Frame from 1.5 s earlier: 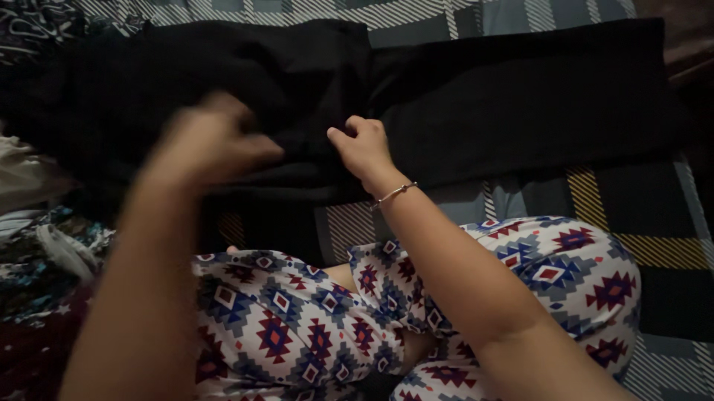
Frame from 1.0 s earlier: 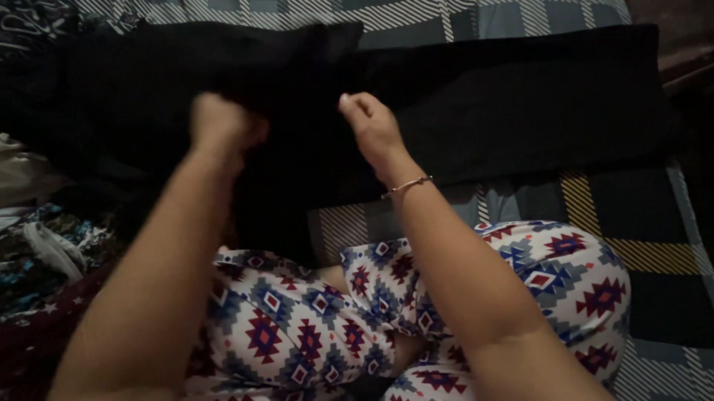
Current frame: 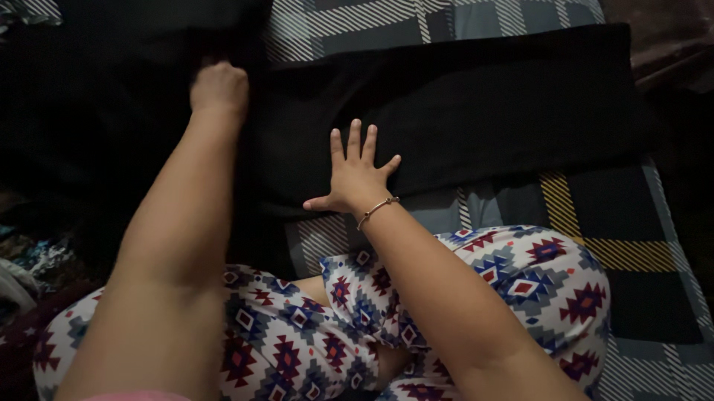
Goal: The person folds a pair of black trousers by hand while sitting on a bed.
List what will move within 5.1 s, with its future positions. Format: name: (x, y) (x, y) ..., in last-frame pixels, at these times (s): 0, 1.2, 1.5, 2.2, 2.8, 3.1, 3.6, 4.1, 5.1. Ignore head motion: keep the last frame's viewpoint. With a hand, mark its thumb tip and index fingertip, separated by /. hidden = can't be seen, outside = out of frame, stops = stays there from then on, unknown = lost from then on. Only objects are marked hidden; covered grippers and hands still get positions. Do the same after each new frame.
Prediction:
black trousers: (312, 123) (318, 120) (316, 124) (304, 130) (316, 126) (317, 121) (306, 133) (300, 133) (301, 132)
left hand: (235, 81)/(233, 82) (344, 112)/(340, 88) (286, 104)/(259, 70) (291, 134)/(263, 97) (306, 124)/(283, 86) (331, 125)/(312, 88) (336, 146)/(323, 111) (322, 145)/(309, 108) (295, 149)/(275, 109)
right hand: (305, 209)/(336, 130) (365, 126)/(376, 93) (399, 105)/(429, 77) (327, 141)/(339, 95) (342, 131)/(353, 86) (335, 141)/(340, 92) (333, 156)/(339, 115) (332, 146)/(344, 104) (434, 106)/(440, 62)

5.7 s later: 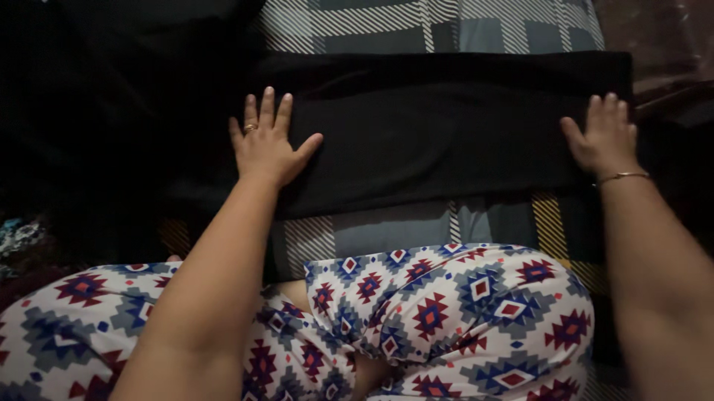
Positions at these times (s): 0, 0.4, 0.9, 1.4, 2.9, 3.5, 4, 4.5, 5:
black trousers: (312, 128) (317, 129) (303, 133) (283, 131) (311, 152) (306, 143) (311, 141) (320, 146) (308, 146)
left hand: (321, 140)/(288, 94) (288, 133)/(249, 93) (249, 135)/(202, 105) (168, 142)/(145, 142) (178, 103)/(103, 57) (104, 95)/(87, 107) (100, 130)/(79, 120) (115, 81)/(118, 57) (234, 174)/(186, 91)
right hand: (554, 120)/(587, 92) (492, 143)/(505, 103) (539, 128)/(567, 88) (309, 155)/(306, 97) (222, 150)/(224, 134) (227, 178)/(214, 132) (234, 151)/(199, 119) (175, 183)/(198, 120) outside

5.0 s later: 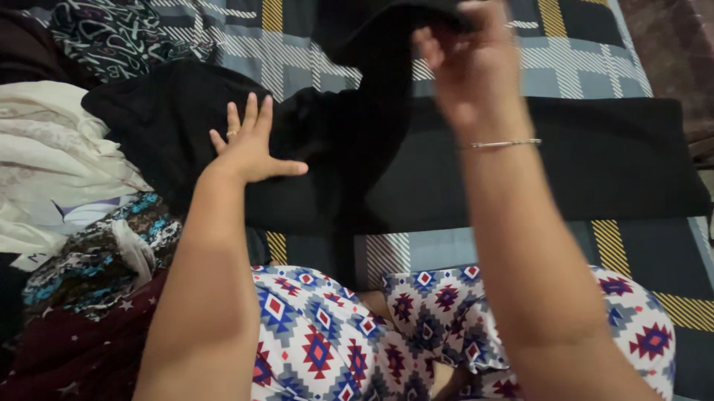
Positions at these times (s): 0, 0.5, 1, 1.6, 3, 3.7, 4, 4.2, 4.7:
black trousers: (379, 150) (378, 155) (378, 150) (382, 145) (392, 142) (384, 143) stops
left hand: (301, 174)/(265, 96) (294, 171)/(264, 103) (305, 205)/(295, 135) (353, 224)/(380, 162) (340, 204)/(344, 194) (337, 211)/(335, 202) (340, 216)/(336, 208) (337, 217)/(332, 210) (389, 186)/(378, 170)
right hand: (470, 2)/(446, 14) (668, 139)/(667, 136) (684, 113)/(696, 94) outside outside (525, 132)/(551, 93) (584, 136)/(613, 107) (583, 126)/(620, 95) (536, 130)/(562, 95)

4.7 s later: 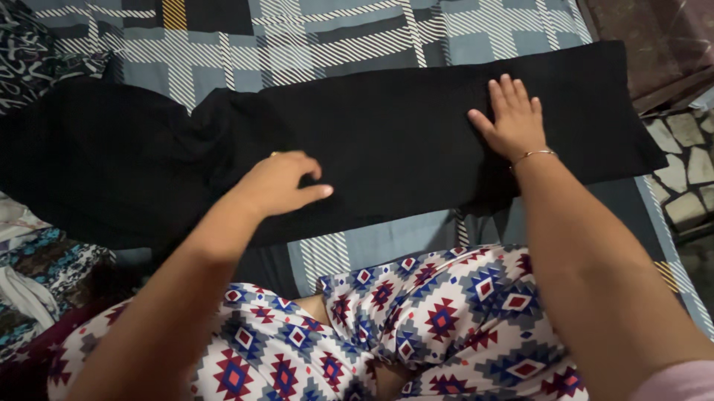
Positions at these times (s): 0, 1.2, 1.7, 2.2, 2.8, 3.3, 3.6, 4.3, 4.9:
black trousers: (329, 150) (327, 152) (313, 152) (312, 154) (307, 152) (300, 150) (302, 152) (302, 151) (309, 152)
left hand: (328, 195)/(316, 180) (387, 228)/(363, 162) (405, 230)/(379, 162) (368, 152)/(367, 171) (141, 123)/(161, 108) (96, 127)/(96, 109) (115, 134)/(113, 110) (342, 145)/(338, 163) (346, 152)/(338, 148)
right hand: (467, 118)/(487, 82) (590, 118)/(644, 121) (503, 69)/(524, 9) (427, 126)/(427, 107) (339, 193)/(330, 148) (324, 97)/(327, 81) (300, 98)/(299, 87) (383, 255)/(379, 249) (347, 168)/(347, 123)

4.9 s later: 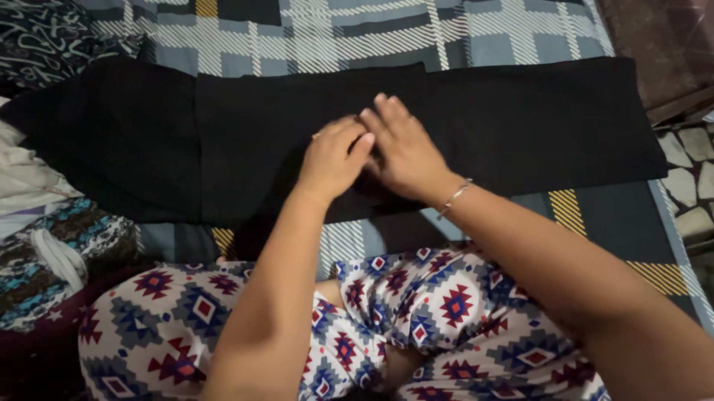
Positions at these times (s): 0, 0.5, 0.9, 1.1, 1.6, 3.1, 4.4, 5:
left hand: (371, 145)/(363, 141) (308, 145)/(275, 119) (301, 152)/(274, 117) (247, 164)/(214, 123) (260, 126)/(239, 105) (374, 219)/(377, 174) (391, 205)/(396, 171) (416, 139)/(394, 98)
right hand: (371, 160)/(375, 116) (372, 178)/(375, 133) (373, 177)/(378, 132) (370, 183)/(377, 138) (357, 172)/(369, 132) (650, 132)/(656, 116) (596, 113)/(635, 81) (569, 124)/(606, 94)

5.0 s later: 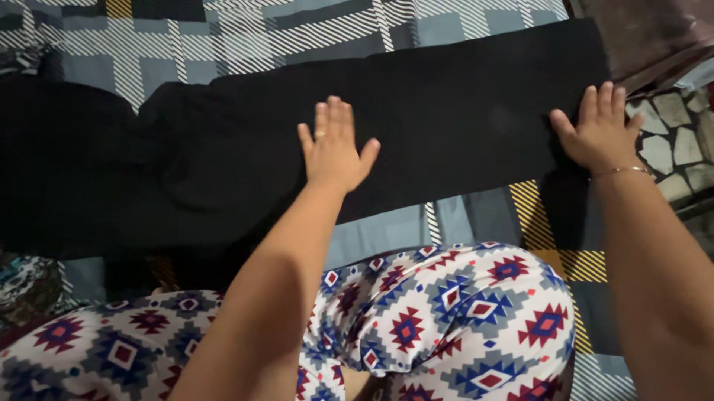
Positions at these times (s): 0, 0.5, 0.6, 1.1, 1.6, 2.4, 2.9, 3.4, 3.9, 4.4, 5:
black trousers: (301, 143) (315, 141) (319, 138) (322, 141) (321, 148) (307, 146) (299, 155) (266, 159) (268, 161) (257, 164) (249, 151)
teal and brown patterned garment: (28, 287) (28, 287) (28, 287) (28, 287) (28, 287) (28, 287) (28, 287) outside outside outside outside
left hand: (378, 143)/(351, 100) (406, 142)/(383, 92) (392, 137)/(366, 89) (368, 134)/(348, 88) (416, 141)/(409, 100) (318, 161)/(290, 121) (134, 201)/(129, 213) (120, 244)/(109, 220) outside outside outside
right hand: (541, 113)/(578, 76) (508, 98)/(529, 58) (525, 85)/(555, 46) (530, 97)/(562, 59) (432, 152)/(435, 106) (418, 148)/(430, 102) (376, 163)/(389, 117) (135, 284)/(98, 218) (147, 247)/(93, 224) (145, 257)/(85, 239) (212, 170)/(216, 131)

